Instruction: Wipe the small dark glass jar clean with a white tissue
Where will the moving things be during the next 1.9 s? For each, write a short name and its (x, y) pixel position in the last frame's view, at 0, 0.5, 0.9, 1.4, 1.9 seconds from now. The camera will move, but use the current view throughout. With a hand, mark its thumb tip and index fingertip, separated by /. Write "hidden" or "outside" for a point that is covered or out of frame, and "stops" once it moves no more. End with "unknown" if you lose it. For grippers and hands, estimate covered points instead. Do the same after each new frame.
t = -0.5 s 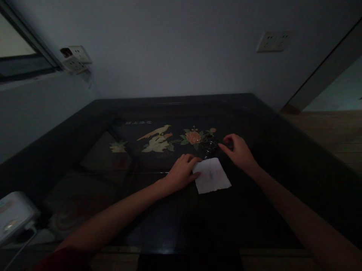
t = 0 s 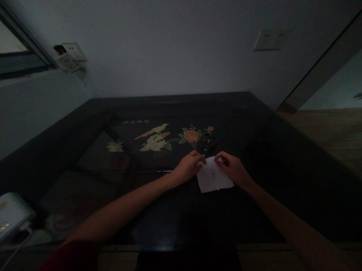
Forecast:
white tissue: (214, 174) (217, 167) stops
left hand: (199, 166)/(206, 164) (208, 161)/(210, 160) (217, 179)/(218, 163) (219, 183)/(219, 162) (217, 180)/(218, 162)
right hand: (216, 160)/(214, 161) (220, 155)/(214, 153) (222, 155)/(217, 149) (220, 161)/(219, 151) (220, 165)/(223, 152)

